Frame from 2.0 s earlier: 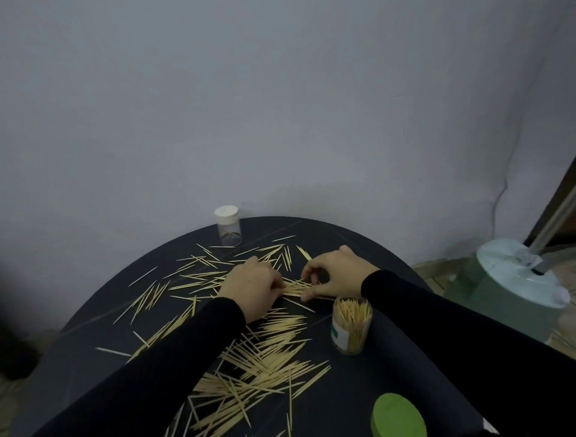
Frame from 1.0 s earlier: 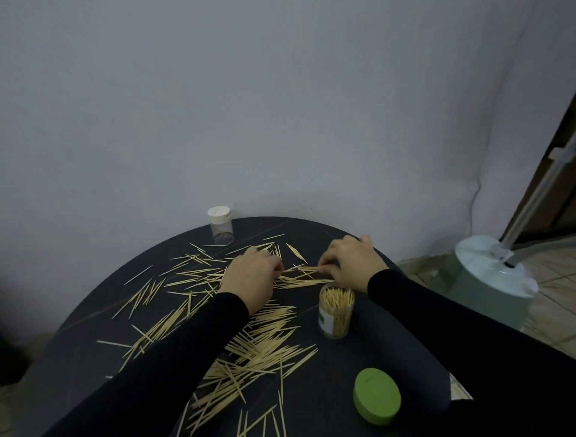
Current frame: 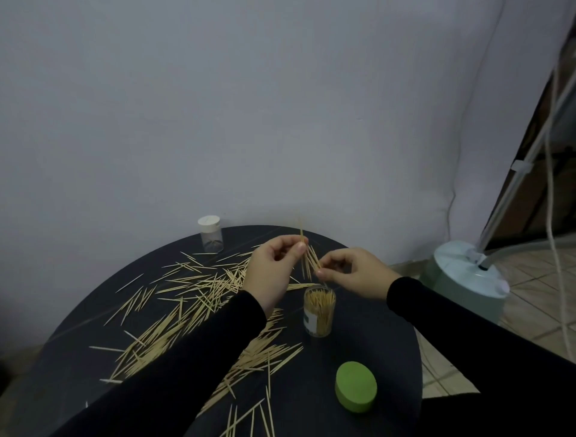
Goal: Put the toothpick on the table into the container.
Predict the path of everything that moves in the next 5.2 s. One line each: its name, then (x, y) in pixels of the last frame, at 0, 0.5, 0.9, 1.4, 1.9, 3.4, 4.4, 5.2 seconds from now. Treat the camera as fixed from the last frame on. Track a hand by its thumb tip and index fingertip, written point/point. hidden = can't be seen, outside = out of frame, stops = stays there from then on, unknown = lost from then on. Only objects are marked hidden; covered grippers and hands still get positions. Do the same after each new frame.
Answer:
small bunch of toothpicks: (303, 245) (305, 260) (312, 277) hidden hidden hidden hidden hidden
small bunch of toothpicks: (314, 265) (317, 277) hidden hidden hidden hidden hidden hidden
small bunch of toothpicks: hidden hidden hidden hidden hidden (279, 284) (309, 270) hidden
small bunch of toothpicks: hidden hidden hidden hidden hidden (299, 282) (317, 272) hidden
left hand: (301, 244)/(306, 236) (305, 268)/(310, 261) (309, 278)/(314, 273) (311, 281)/(317, 272) (293, 255)/(300, 255) (277, 277)/(280, 272) (309, 274)/(310, 268) (317, 299)/(323, 269)
right hand: (313, 272)/(312, 273) (317, 288)/(314, 284) (324, 305)/(315, 282) (316, 307)/(309, 282) (332, 308)/(314, 287) (305, 275)/(304, 275) (313, 282)/(314, 282) (313, 315)/(311, 298)

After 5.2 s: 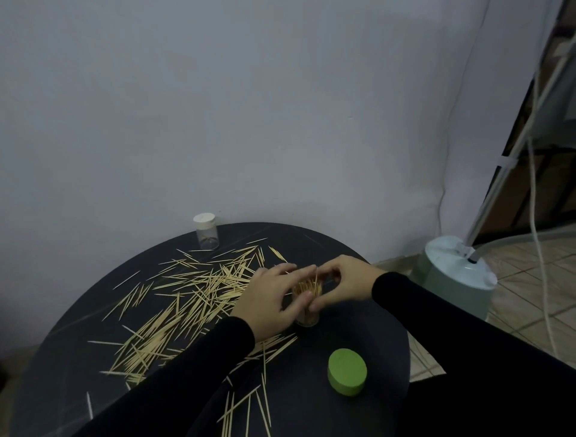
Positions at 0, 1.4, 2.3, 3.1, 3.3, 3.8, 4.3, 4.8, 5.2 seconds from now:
small bunch of toothpicks: hidden hidden (269, 280) (291, 250) (293, 253) (302, 272) (305, 279) hidden hidden
small bunch of toothpicks: hidden hidden (287, 283) (311, 246) (313, 249) (313, 278) hidden hidden hidden
left hand: (310, 290)/(315, 262) (276, 284)/(270, 262) (268, 276)/(268, 268) (289, 248)/(295, 244) (290, 252)/(296, 246) (302, 278)/(305, 272) (310, 281)/(312, 260) (330, 281)/(330, 265) (310, 266)/(318, 255)
right hand: (306, 305)/(305, 290) (308, 281)/(303, 267) (291, 283)/(291, 275) (306, 235)/(299, 241) (312, 241)/(301, 244) (312, 280)/(310, 281) (312, 311)/(303, 279) (311, 311)/(304, 292) (304, 311)/(300, 291)

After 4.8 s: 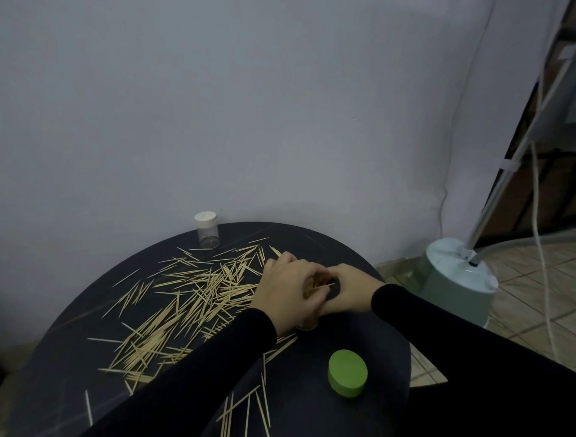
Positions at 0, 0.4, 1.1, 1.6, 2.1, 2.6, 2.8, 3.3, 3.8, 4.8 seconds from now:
small bunch of toothpicks: hidden hidden hidden hidden hidden hidden hidden hidden (276, 252) (278, 276)
left hand: (331, 281)/(332, 266) (312, 266)/(320, 255) (311, 294)/(317, 278) (307, 274)/(314, 265) (297, 279)/(302, 281) (283, 261)/(296, 258) (271, 277)/(275, 268) (260, 265)/(260, 263) (256, 236)/(253, 229) (258, 272)/(258, 268)
right hand: (312, 312)/(305, 293) (305, 312)/(301, 291) (302, 306)/(300, 290) (301, 309)/(300, 287) (301, 308)/(300, 287) (316, 307)/(301, 287) (313, 285)/(304, 275) (289, 267)/(290, 267) (272, 248)/(278, 247) (276, 272)/(278, 271)

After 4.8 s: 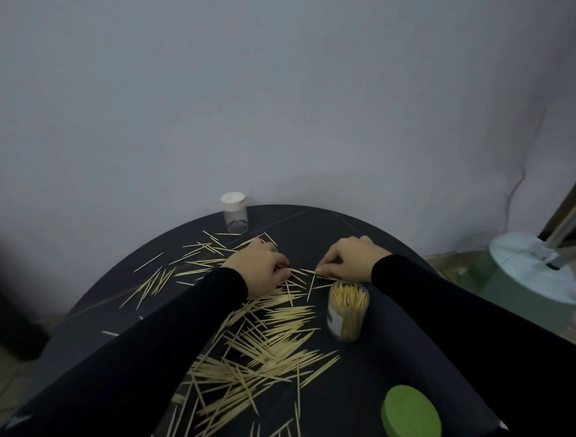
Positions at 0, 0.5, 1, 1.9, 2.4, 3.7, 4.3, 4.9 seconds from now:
small bunch of toothpicks: (293, 273) (295, 286) (296, 283) (295, 277) (299, 277) (337, 252) (340, 293) hidden
small bunch of toothpicks: (315, 273) (313, 284) (316, 281) (318, 278) (318, 276) (358, 256) (354, 290) hidden
left hand: (292, 267)/(291, 260) (293, 279)/(299, 270) (286, 283)/(298, 266) (292, 272)/(295, 265) (297, 273)/(299, 261) (344, 259)/(342, 258) (342, 274)/(347, 257) (349, 297)/(349, 266)
right hand: (313, 268)/(314, 266) (316, 281)/(314, 279) (322, 278)/(320, 274) (329, 277)/(325, 270) (326, 271)/(324, 264) (351, 255)/(345, 257) (352, 296)/(348, 276) (345, 323)/(336, 288)

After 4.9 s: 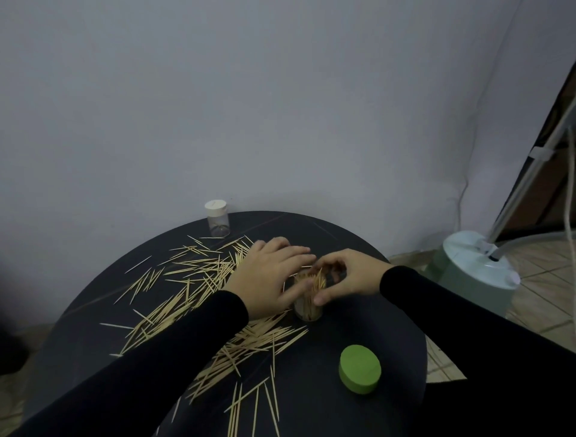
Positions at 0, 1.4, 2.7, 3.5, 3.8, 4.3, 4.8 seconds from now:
small bunch of toothpicks: hidden hidden (259, 277) (255, 277) (255, 279) (254, 274) (262, 265)
small bunch of toothpicks: hidden hidden (276, 272) (281, 272) (285, 272) (292, 270) (291, 262)
left hand: (312, 278)/(314, 256) (273, 296)/(273, 278) (259, 276)/(258, 270) (252, 272)/(250, 271) (257, 274)/(252, 268) (253, 268)/(250, 263) (259, 263)/(261, 258)
right hand: (310, 300)/(304, 275) (308, 272)/(300, 257) (278, 274)/(274, 269) (289, 274)/(285, 269) (291, 268)/(290, 265) (296, 268)/(295, 267) (295, 262)/(290, 254)

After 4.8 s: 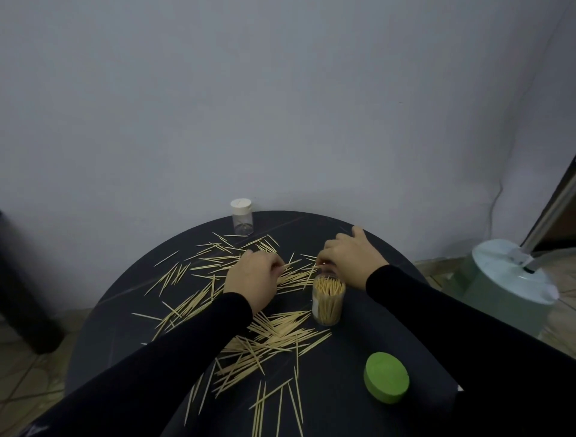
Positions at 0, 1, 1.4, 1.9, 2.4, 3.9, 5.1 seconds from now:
small bunch of toothpicks: (286, 265) (318, 262) (327, 284) hidden hidden hidden hidden
small bunch of toothpicks: (315, 264) (339, 259) (336, 285) hidden hidden hidden hidden
left hand: (283, 263)/(285, 258) (323, 270)/(324, 268) (321, 275)/(325, 252) (331, 299)/(340, 275) (336, 295)/(337, 260) (290, 275)/(288, 270) (287, 276)/(282, 270)
right hand: (319, 264)/(314, 255) (333, 270)/(335, 268) (338, 296)/(329, 270) (331, 303)/(322, 278) (332, 301)/(327, 278) (320, 279)/(316, 272) (318, 269)/(313, 264)

